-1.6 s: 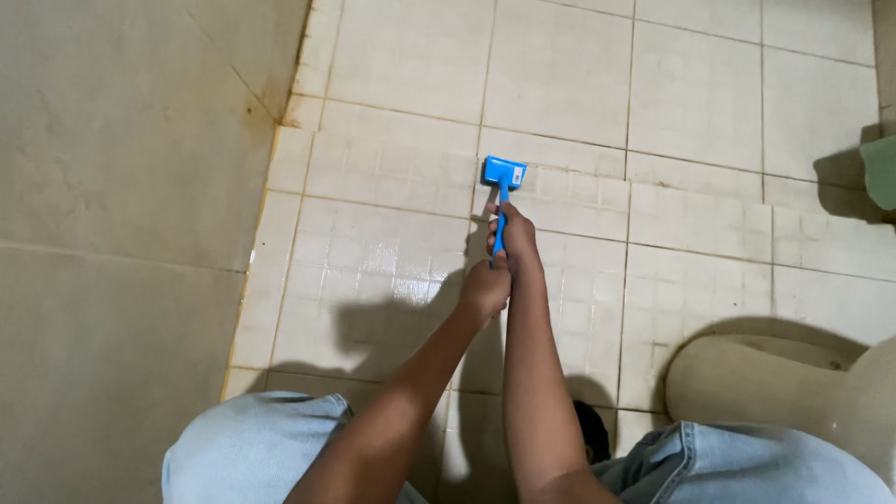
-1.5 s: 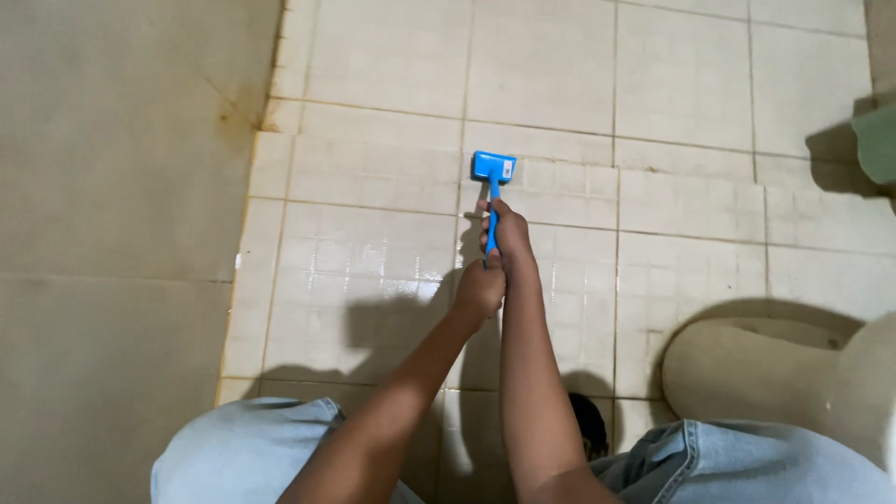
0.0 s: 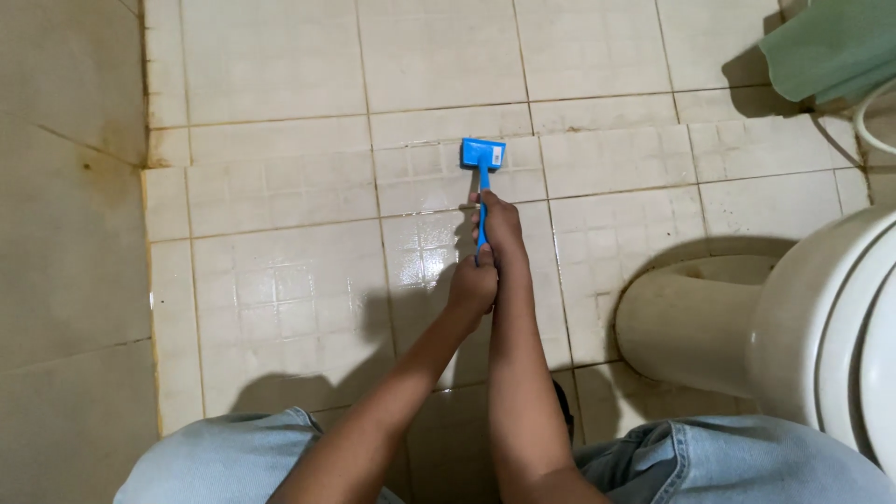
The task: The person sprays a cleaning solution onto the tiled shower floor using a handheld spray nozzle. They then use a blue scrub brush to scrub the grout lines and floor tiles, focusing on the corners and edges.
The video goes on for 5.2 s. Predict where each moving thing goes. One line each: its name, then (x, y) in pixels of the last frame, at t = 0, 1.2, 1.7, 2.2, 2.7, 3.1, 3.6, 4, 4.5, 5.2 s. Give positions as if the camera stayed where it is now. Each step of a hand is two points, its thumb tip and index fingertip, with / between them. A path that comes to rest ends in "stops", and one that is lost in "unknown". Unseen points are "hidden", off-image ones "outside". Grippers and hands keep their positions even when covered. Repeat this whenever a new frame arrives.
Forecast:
blue scrub brush: (484, 178) (537, 176) (539, 176) (525, 174) (522, 186) (537, 200) (517, 202) (508, 201) (477, 194) (437, 186)
left hand: (485, 244)/(493, 274) (524, 240)/(525, 270) (526, 240)/(529, 268) (514, 240)/(521, 268) (514, 250)/(517, 276) (518, 259)/(517, 287) (507, 266)/(507, 292) (499, 266)/(503, 295) (476, 262)/(483, 290) (440, 257)/(450, 285)
right hand: (486, 191)/(469, 200) (536, 189)/(520, 202) (537, 189)/(523, 203) (523, 188)/(502, 201) (523, 198)/(501, 210) (534, 211)/(514, 219) (518, 214)/(495, 224) (509, 211)/(487, 223) (480, 205)/(462, 221) (440, 197)/(426, 213)

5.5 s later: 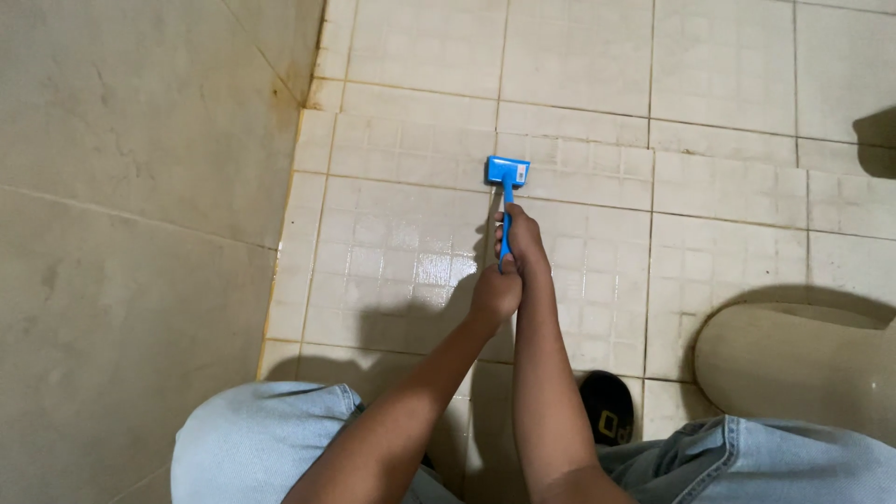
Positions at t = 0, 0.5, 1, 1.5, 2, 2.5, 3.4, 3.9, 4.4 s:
blue scrub brush: (508, 193) (472, 195) (444, 189) (417, 187) (402, 183) (385, 186) (358, 196) (350, 199) (336, 202)
left hand: (509, 254)/(514, 280) (478, 259)/(487, 284) (452, 253)/(460, 275) (428, 254)/(437, 274) (417, 251)/(426, 271) (404, 252)/(412, 271) (382, 258)/(393, 277) (377, 259)/(390, 276) (367, 258)/(385, 277)
right hand: (510, 204)/(496, 219) (475, 206)/(462, 224) (449, 199)/(437, 219) (421, 199)/(412, 218) (408, 196)/(399, 216) (390, 198)/(383, 221) (363, 209)/(356, 228) (356, 209)/(349, 230) (341, 214)/(336, 234)

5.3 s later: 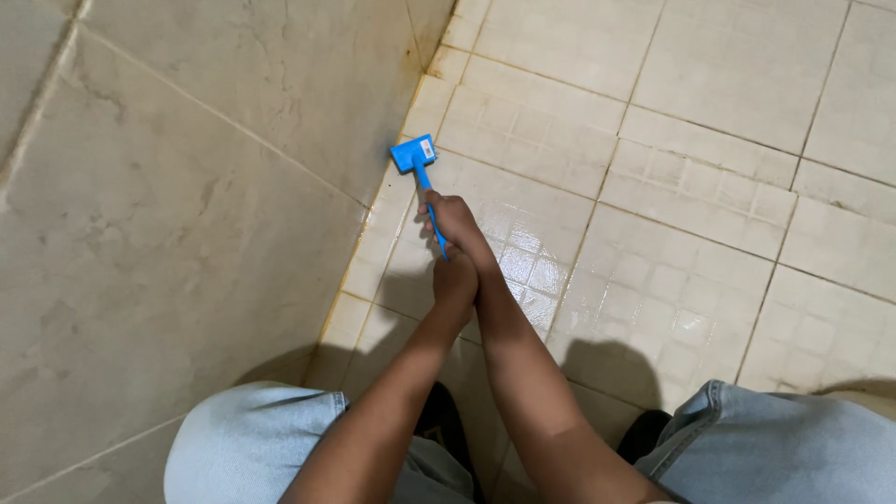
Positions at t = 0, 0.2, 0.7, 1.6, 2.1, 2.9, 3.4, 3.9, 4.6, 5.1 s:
blue scrub brush: (423, 178) (424, 172) (435, 175) (466, 171) (490, 175) (508, 175) (553, 182) (561, 181) (571, 202) (590, 207)
left hand: (449, 241)/(463, 261) (451, 233)/(472, 254) (452, 234)/(472, 260) (465, 227)/(486, 260) (484, 234)/(501, 277) (496, 232)/(506, 275) (530, 236)/(526, 276) (549, 241)/(556, 278) (566, 264)/(579, 293) (581, 268)/(591, 300)
right hand: (427, 190)/(421, 214) (428, 183)/(421, 208) (440, 186)/(428, 209) (465, 185)/(450, 199) (485, 190)/(474, 205) (500, 186)/(491, 199) (544, 191)/(534, 198) (554, 191)/(541, 204) (567, 211)/(549, 225) (586, 218)/(568, 232)

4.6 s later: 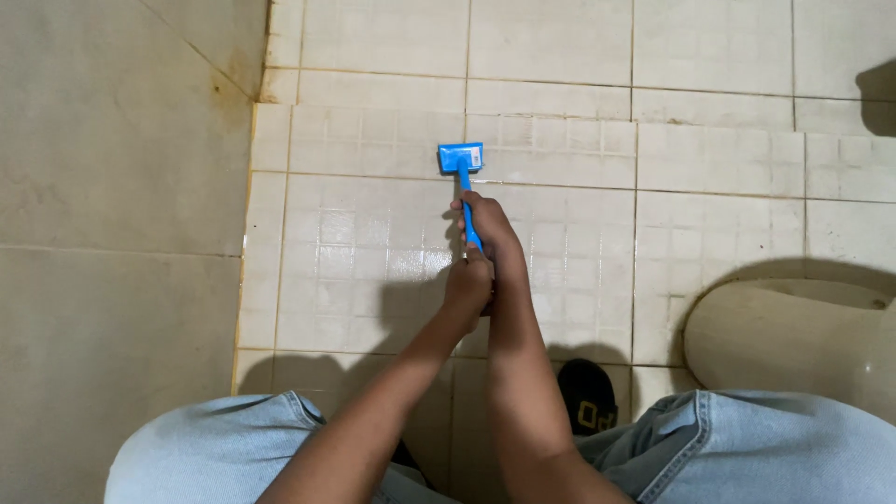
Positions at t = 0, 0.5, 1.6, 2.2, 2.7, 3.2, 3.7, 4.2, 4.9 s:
blue scrub brush: (465, 182) (483, 183) (505, 188) (511, 189) (528, 188) (535, 189) (556, 192) (572, 198) (590, 198)
left hand: (472, 243)/(492, 268) (486, 244)/(505, 271) (501, 248)/(518, 277) (508, 250)/(522, 278) (521, 247)/(534, 280) (528, 248)/(538, 283) (544, 252)/(550, 287) (561, 258)/(569, 292) (577, 258)/(582, 290)
right hand: (465, 192)/(452, 209) (484, 194)/(471, 211) (505, 201)/(491, 216) (511, 203)/(498, 219) (527, 201)/(512, 217) (535, 201)/(522, 217) (554, 204)/(539, 219) (572, 210)/(554, 224) (588, 212)/(569, 224)

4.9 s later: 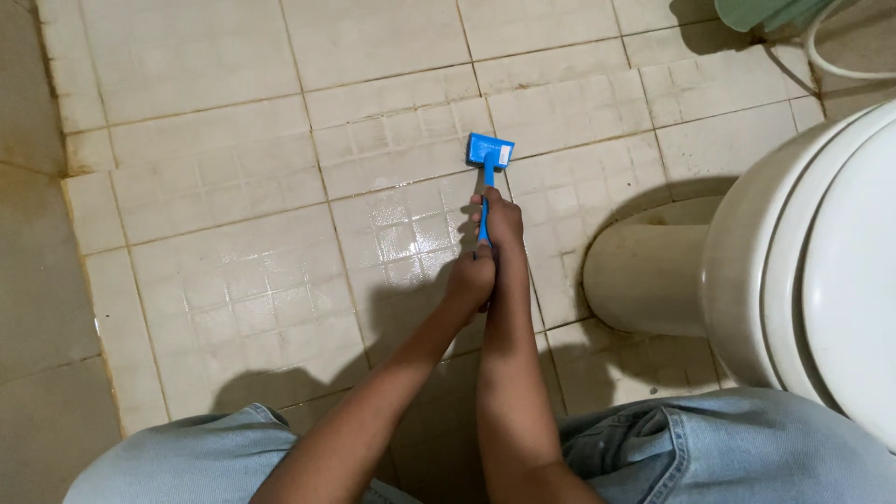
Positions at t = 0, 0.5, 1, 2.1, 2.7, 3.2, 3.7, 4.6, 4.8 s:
blue scrub brush: (489, 175) (495, 181) (464, 166) (340, 162) (304, 169) (268, 185) (253, 190) (198, 211) (179, 213)
left hand: (485, 240)/(495, 270) (489, 243)/(499, 274) (459, 232)/(474, 262) (354, 239)/(382, 266) (321, 247)/(351, 274) (294, 258)/(329, 280) (284, 264)/(316, 284) (244, 275)/(274, 285) (231, 273)/(261, 282)
right hand: (490, 189)/(474, 203) (495, 192)/(478, 207) (464, 179)/(450, 197) (348, 173)/(339, 196) (313, 178)/(306, 202) (279, 194)/(273, 218) (264, 199)/(258, 224) (207, 219)/(211, 241) (190, 221)/(204, 245)

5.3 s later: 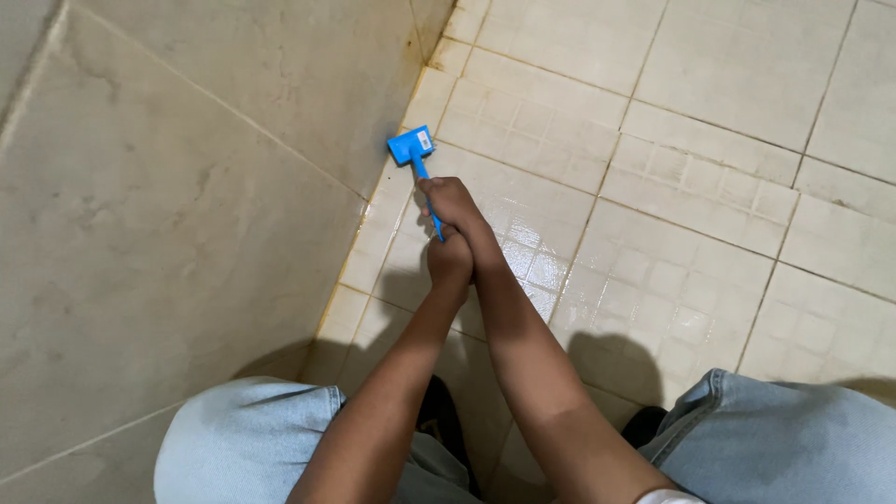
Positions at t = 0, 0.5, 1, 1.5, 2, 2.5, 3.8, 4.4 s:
blue scrub brush: (420, 169) (436, 175) (440, 185) (445, 186) (450, 191) (526, 205) (541, 259) (530, 271)
left hand: (448, 222)/(464, 238) (463, 234)/(476, 249) (456, 246)/(472, 264) (452, 248)/(468, 274) (457, 252)/(471, 275) (510, 263)/(519, 282) (544, 309)/(558, 321) (549, 334)/(562, 342)
right hand: (421, 179)/(423, 199) (436, 190)/(432, 204) (438, 200)/(436, 215) (442, 202)/(439, 217) (440, 204)/(438, 218) (516, 218)/(515, 233) (533, 272)/(535, 279) (524, 287)/(532, 285)

